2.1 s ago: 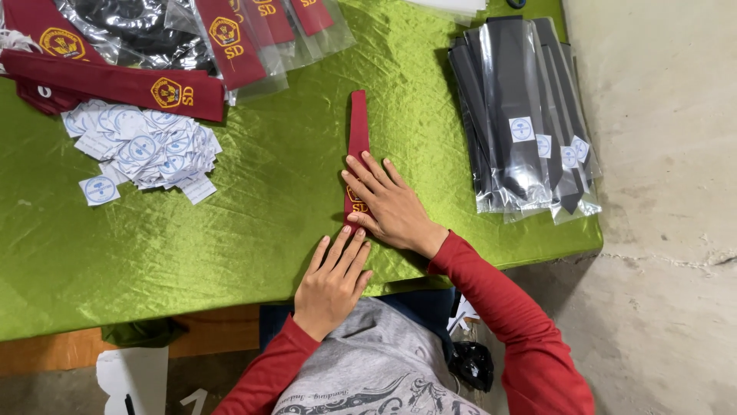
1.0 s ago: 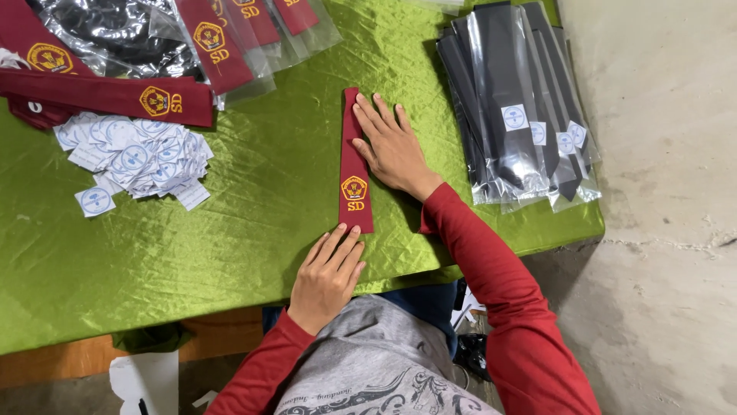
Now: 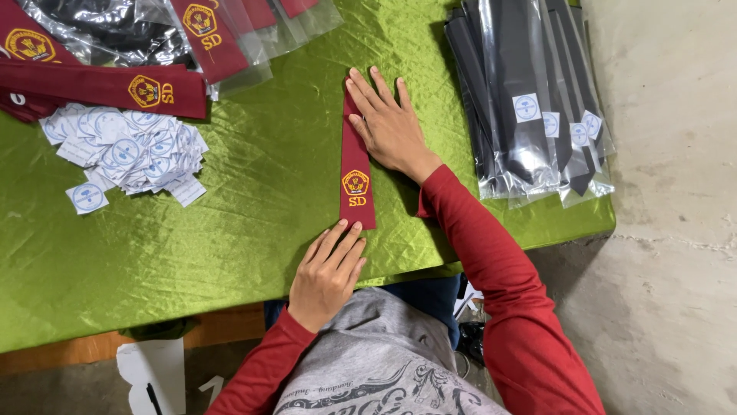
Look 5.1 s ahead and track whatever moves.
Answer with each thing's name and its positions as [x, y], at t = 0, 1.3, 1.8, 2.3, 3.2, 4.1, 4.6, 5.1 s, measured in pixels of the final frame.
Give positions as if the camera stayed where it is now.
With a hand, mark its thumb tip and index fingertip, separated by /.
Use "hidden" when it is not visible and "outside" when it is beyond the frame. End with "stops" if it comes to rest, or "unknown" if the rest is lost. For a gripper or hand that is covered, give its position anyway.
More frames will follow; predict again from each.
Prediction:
left hand: [362, 257]/[363, 238] [375, 179]/[377, 137] [388, 244]/[397, 216] [386, 206]/[394, 163] [329, 80]/[335, 72] [351, 80]/[351, 68] [356, 84]/[358, 69] [357, 91]/[353, 61]
right hand: [349, 118]/[347, 79] [380, 101]/[345, 82] [383, 99]/[344, 80] [381, 101]/[345, 82] [357, 80]/[359, 75] [353, 71]/[353, 78] stops

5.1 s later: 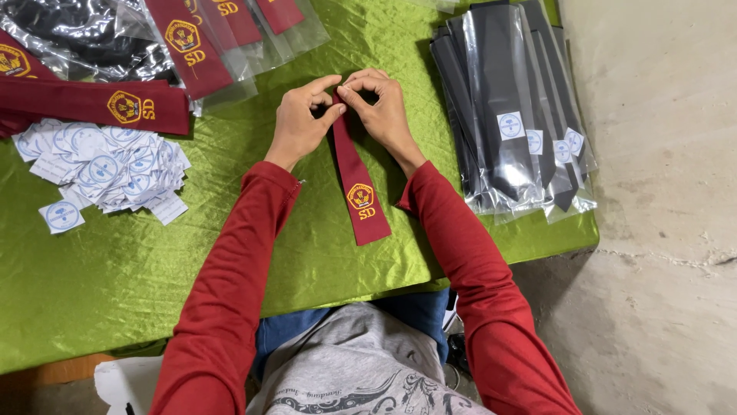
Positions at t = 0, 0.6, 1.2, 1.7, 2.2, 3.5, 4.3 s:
clear plastic sleeve: hidden hidden hidden hidden [385, 4] [374, 15] [344, 27]
left hand: [345, 106]/[341, 77] [346, 123]/[331, 78] [343, 123]/[337, 92] [333, 110]/[321, 77] [316, 94]/[315, 81] [318, 95]/[320, 84] [311, 87]/[310, 76]
right hand: [338, 88]/[340, 93] [332, 89]/[341, 94] [334, 89]/[348, 96] [338, 81]/[356, 89] [373, 30]/[378, 9] [395, 42]/[386, 30] [367, 67]/[374, 69]

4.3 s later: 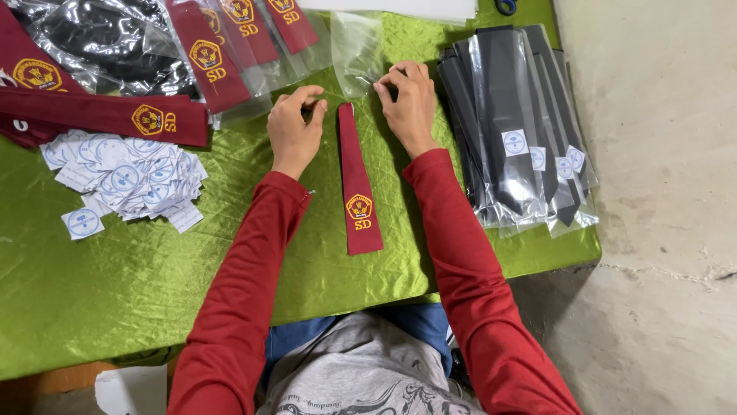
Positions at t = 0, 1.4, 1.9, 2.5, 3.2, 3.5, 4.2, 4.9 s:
clear plastic sleeve: [357, 48] [338, 43] [340, 45] [343, 48] [341, 49] [343, 52] [343, 52] [346, 68]
left hand: [324, 104]/[323, 94] [334, 89]/[320, 70] [327, 99]/[323, 75] [330, 112]/[318, 91] [348, 141]/[328, 100] [349, 140]/[329, 99] [378, 241]/[366, 222] [361, 253]/[335, 254]
right hand: [377, 85]/[383, 88] [359, 85]/[371, 92] [353, 88]/[374, 100] [352, 101]/[372, 106] [351, 102]/[370, 106] [354, 105]/[372, 109] [365, 119]/[370, 120] [370, 146]/[373, 146]

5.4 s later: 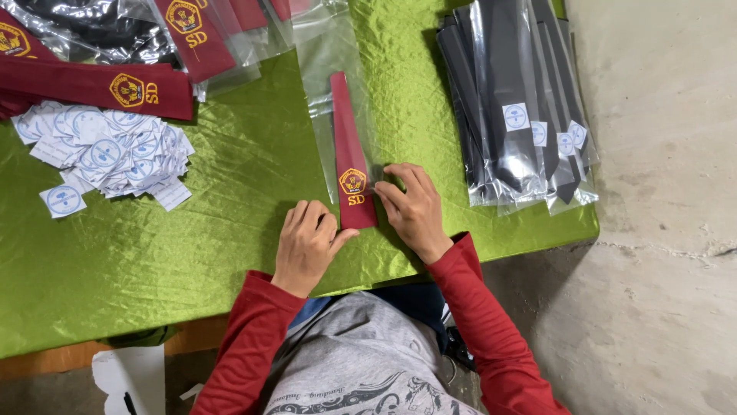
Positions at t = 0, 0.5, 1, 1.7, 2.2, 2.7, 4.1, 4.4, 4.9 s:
maroon SD school tie: [349, 154] [360, 149] [354, 136] [350, 134] [347, 142] [347, 127] stops
clear plastic sleeve: [335, 98] [364, 126] [352, 119] [346, 118] [345, 124] [345, 125] [353, 128] stops
left hand: [356, 229]/[326, 240] [355, 223]/[328, 236] [358, 213]/[357, 214] [358, 210]/[356, 209] [355, 212]/[355, 212] [356, 213]/[354, 211] [365, 230]/[356, 202] stops
right hand: [377, 187]/[378, 188] [382, 222]/[379, 224] [367, 217]/[367, 203] [359, 204]/[356, 194] [362, 208]/[359, 197] [361, 208]/[357, 193] [342, 167]/[327, 138] [342, 116]/[333, 83] [364, 54]/[360, 23]

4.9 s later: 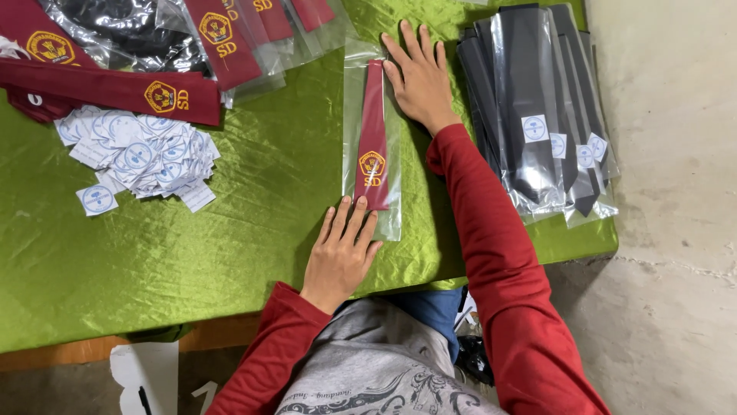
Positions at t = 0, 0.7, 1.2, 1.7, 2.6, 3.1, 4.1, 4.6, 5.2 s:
maroon SD school tie: [372, 138] [372, 138] [371, 150] [374, 151] [364, 144] [359, 118] [214, 13] [211, 5] [211, 5]
clear plastic sleeve: [372, 141] [367, 135] [372, 156] [375, 155] [367, 147] [359, 118] [215, 19] [222, 23] [222, 23]
maroon SD school tie with white elastic: [115, 88] [115, 88] [115, 88] [115, 88] [115, 88] [115, 88] [115, 88] [113, 91] [84, 86]
left hand: [381, 242]/[375, 212] [361, 210]/[354, 183] [354, 70]/[342, 53] [351, 61]/[338, 48] [324, 52]/[330, 59] [362, 103]/[351, 83] [275, 37]/outside [29, 70]/outside outside
right hand: [386, 65]/[383, 36] [389, 53]/[399, 32] [366, 80]/[367, 49] [390, 50]/[392, 60] [374, 68]/[380, 74] [391, 47]/[384, 65] [402, 43]/[387, 55] [402, 47]/[387, 58] [399, 51]/[386, 62]

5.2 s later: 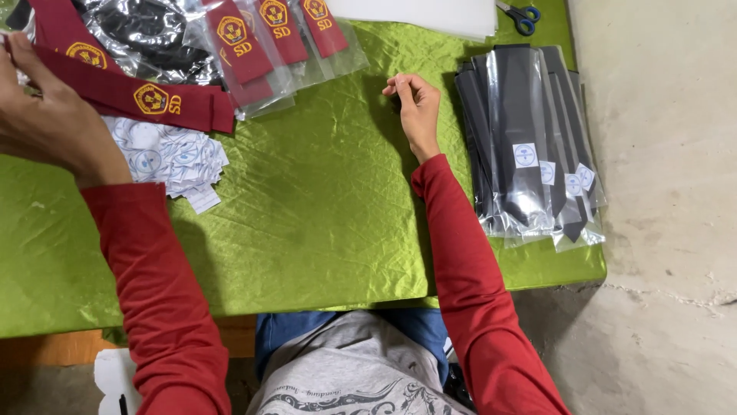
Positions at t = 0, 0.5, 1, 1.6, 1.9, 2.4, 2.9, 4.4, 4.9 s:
maroon SD school tie with white elastic: [109, 89] [277, 76] [333, 125] [348, 136] [340, 140] [317, 155] [342, 152] [359, 148] [360, 150]
left hand: [15, 42]/[8, 45] [250, 48]/[254, 55] [292, 84]/[300, 99] [203, 111]/[188, 105] [176, 125]/[162, 108] [180, 127]/[174, 117] [314, 155]/[312, 140] [289, 137]/[289, 126] [289, 148]/[291, 137]
right hand: [398, 75]/[386, 85] [337, 136]/[342, 78] [363, 166]/[327, 126] [382, 145]/[387, 130] [402, 133]/[406, 116] [401, 129]/[408, 124] [393, 146]/[399, 135] [407, 131]/[408, 118] [408, 129]/[411, 122]

